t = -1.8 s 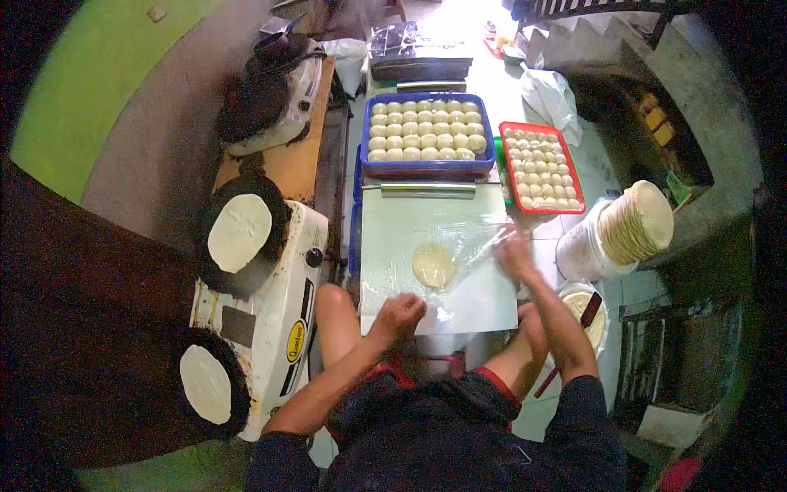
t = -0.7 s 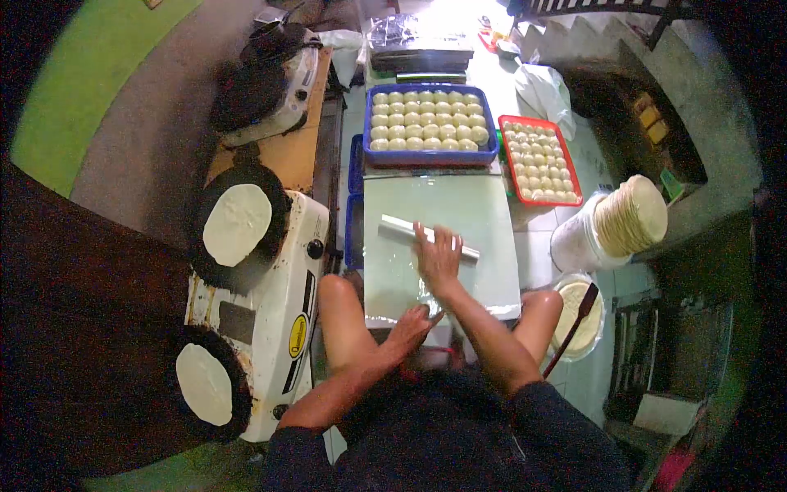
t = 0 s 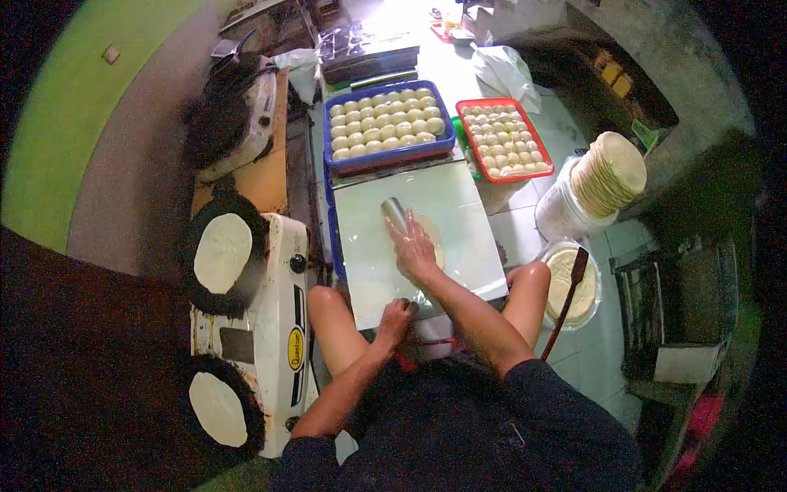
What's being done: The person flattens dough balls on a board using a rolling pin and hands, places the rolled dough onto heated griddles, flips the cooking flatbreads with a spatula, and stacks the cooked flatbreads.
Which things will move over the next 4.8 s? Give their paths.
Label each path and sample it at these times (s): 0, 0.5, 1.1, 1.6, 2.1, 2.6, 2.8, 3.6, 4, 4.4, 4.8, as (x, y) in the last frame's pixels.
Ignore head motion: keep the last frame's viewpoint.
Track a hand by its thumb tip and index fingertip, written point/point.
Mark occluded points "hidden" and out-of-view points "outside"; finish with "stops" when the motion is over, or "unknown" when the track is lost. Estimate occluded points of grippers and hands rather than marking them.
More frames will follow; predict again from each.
metal rolling pin: (407, 235) (414, 223) (417, 243) (419, 233) (409, 240) (410, 222) (396, 191) (384, 179) stops
long dark spatula: (567, 303) (567, 303) (567, 303) (567, 303) (567, 303) (567, 303) (567, 303) (568, 300) (505, 226) (260, 413) (238, 418)
left hand: (412, 317)/(413, 309) (410, 316)/(414, 308) (409, 315)/(414, 307) (409, 318)/(415, 311) (409, 319)/(416, 308) (411, 320)/(413, 312) (423, 291)/(420, 280) (460, 256)/(460, 224) (383, 245)/(363, 218) (318, 393)/(311, 383) (316, 410)/(309, 401)
right hand: (397, 244)/(390, 220) (403, 221)/(402, 201) (403, 258)/(391, 242) (416, 237)/(411, 223) (400, 231)/(395, 198) (421, 235)/(405, 212) (402, 192)/(396, 169) (556, 327)/(574, 322) (528, 289)/(530, 272) (290, 400)/(274, 400) (244, 416)/(232, 415)

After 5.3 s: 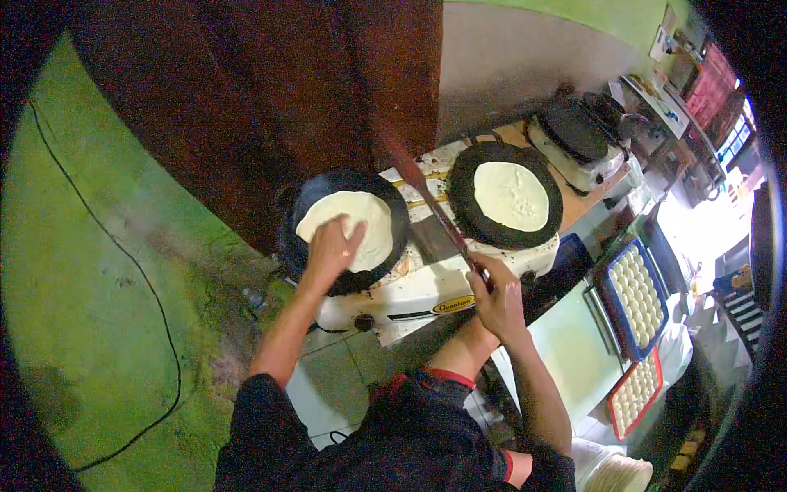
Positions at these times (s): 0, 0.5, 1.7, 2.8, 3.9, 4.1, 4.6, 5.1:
long dark spatula: (440, 215) (447, 284) outside outside stops
clear plastic sheet: (566, 354) (566, 354) (566, 354) (561, 367) (623, 312) stops
round flatbread: (346, 229) (356, 225) outside (545, 491) stops
pale dough piece: (569, 358) (569, 358) (569, 358) (569, 358) (568, 369) (572, 372) (563, 389) (410, 247)
left hand: (365, 224)/(344, 223) (356, 245)/(382, 216) (567, 434)/(570, 431) (542, 371)/(546, 367) (573, 337)/(582, 331) (575, 350)/(575, 343) (558, 376)/(547, 383) (380, 219)/(385, 224)
right hand: (474, 274)/(475, 255) (484, 315)/(471, 299) outside outside (581, 348)/(584, 335) (594, 372)/(592, 360) (590, 393)/(581, 361) (454, 247)/(431, 196)

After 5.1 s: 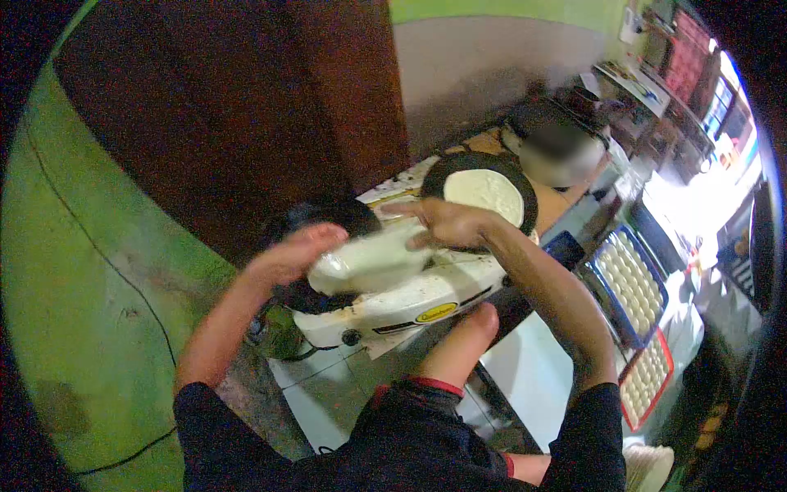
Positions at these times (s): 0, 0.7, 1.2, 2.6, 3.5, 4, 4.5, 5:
metal rolling pin: (605, 310) (605, 310) (605, 310) (605, 310) (605, 310) (564, 353) (572, 358) (572, 366)
clear plastic sheet: (619, 295) (619, 295) (619, 295) (615, 304) (568, 366) stops
pale dough piece: (371, 258) (325, 255) stops
pale dough piece: hidden hidden hidden (634, 343) (572, 369) (571, 361) (572, 368) (575, 371)
left hand: (342, 235)/(349, 240) (326, 249)/(325, 234) (441, 254)/(434, 231) (585, 291)/(583, 289) (534, 379)/(539, 377) (505, 396)/(513, 393) stops
right hand: (409, 252)/(386, 209) (332, 270)/(328, 259) (503, 330)/(502, 317) (627, 343)/(631, 343) (630, 385)/(634, 381) (551, 356)/(568, 337) (562, 355)/(578, 342) (566, 362)/(579, 347)

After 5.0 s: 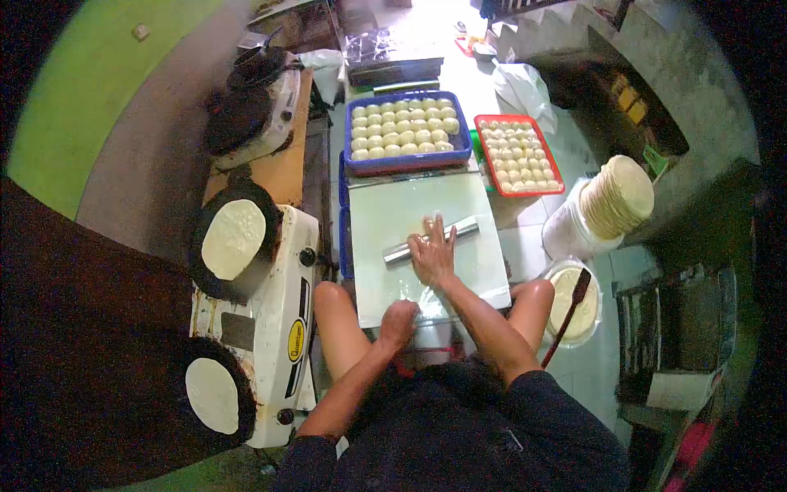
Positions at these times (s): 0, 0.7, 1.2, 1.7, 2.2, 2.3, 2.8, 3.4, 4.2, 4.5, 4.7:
metal rolling pin: (430, 240) (426, 233) (430, 245) (431, 237) (416, 184) stops
long dark spatula: (567, 319) (567, 319) (567, 319) (567, 319) (567, 319) (567, 319) (572, 318) (297, 274) (263, 248) (314, 248) (273, 253)
left hand: (412, 321)/(415, 314) (409, 324)/(413, 312) (409, 321)/(413, 312) (409, 321)/(416, 314) (439, 266)/(440, 240) (440, 243)/(439, 217) (437, 242)/(429, 215) (366, 300)/(360, 282) (285, 293)/(283, 283) (247, 262)/(241, 257) (245, 257)/(238, 250)
right hand: (417, 248)/(410, 227) (414, 230)/(416, 214) (411, 258)/(409, 253) (433, 243)/(415, 222) (474, 187)/(485, 163) (543, 221)/(559, 204) (551, 348)/(570, 344) (342, 292)/(325, 281) (298, 247)/(281, 243) (350, 261)/(333, 253) (293, 264)/(273, 254)

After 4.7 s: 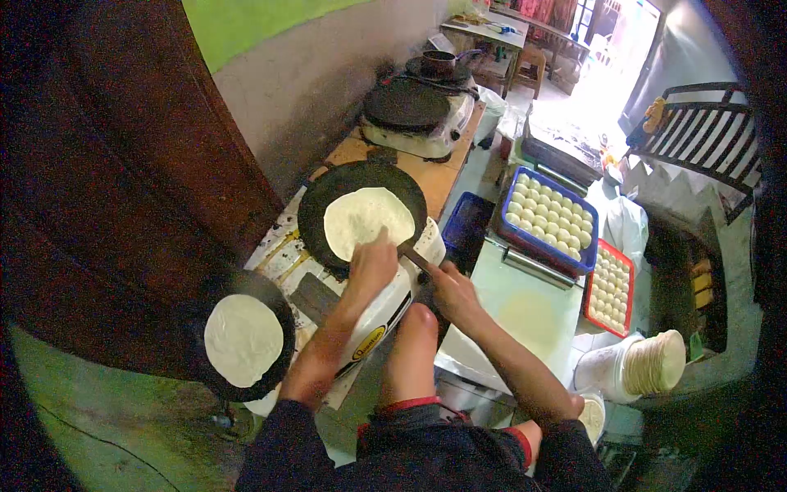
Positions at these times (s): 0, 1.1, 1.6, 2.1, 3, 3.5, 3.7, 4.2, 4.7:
long dark spatula: (418, 260) (587, 453) (576, 452) (580, 435) stops
clear plastic sheet: (519, 320) (529, 329) (524, 330) (519, 327) (546, 246) stops
round bubbly flatbread: (369, 223) (594, 426) (591, 421) stops
pale dough piece: (529, 323) (529, 323) (529, 323) (529, 323) (525, 333) (528, 336) (526, 357) (401, 185) (362, 214)
left hand: (393, 246)/(383, 234) (544, 383)/(544, 378) (527, 377)/(529, 372) (518, 343)/(516, 337) (517, 301)/(520, 288) (514, 313)/(510, 321) (512, 342)/(507, 358) (377, 182)/(374, 176) (352, 251)/(351, 244)
right hand: (439, 284)/(424, 263) (569, 470)/(570, 465) (552, 470)/(547, 471) (576, 452)/(578, 455) (528, 301)/(528, 292) (550, 320)/(533, 306) (546, 348)/(524, 328) (438, 182)/(416, 152) (398, 232)/(391, 217)

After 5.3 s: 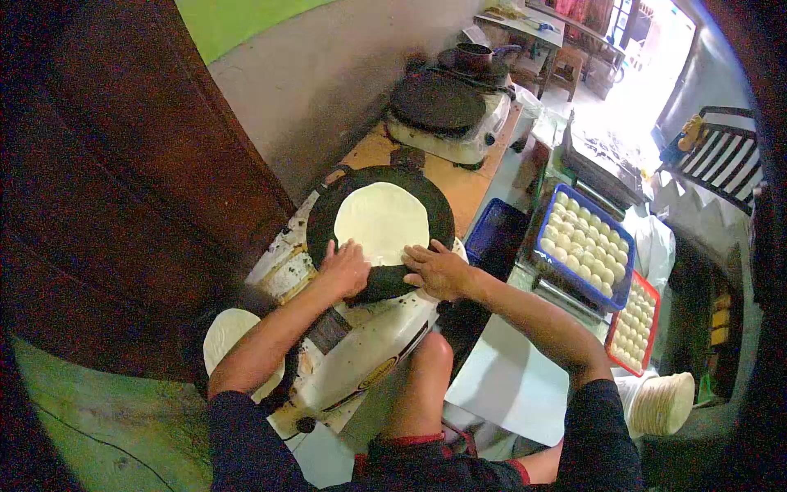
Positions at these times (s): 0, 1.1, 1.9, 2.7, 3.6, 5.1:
metal rolling pin: (571, 303) (571, 303) (571, 303) (571, 303) (536, 355) (543, 353)
clear plastic sheet: (578, 276) (567, 281) (569, 287) (558, 340) (529, 360) (528, 356)
pale dough piece: (605, 290) (605, 290) (547, 367) (541, 371) (541, 370) (548, 366)
left hand: (365, 268)/(357, 250) (511, 292)/(497, 310) (550, 311)/(551, 312) (557, 369)/(557, 368) (488, 415)/(492, 415) (481, 416)/(489, 412)
right hand: (406, 280)/(404, 257) (633, 287)/(631, 285) (544, 371)/(544, 362) (532, 382)/(539, 361) (531, 366)/(543, 346) (553, 344)/(570, 325)

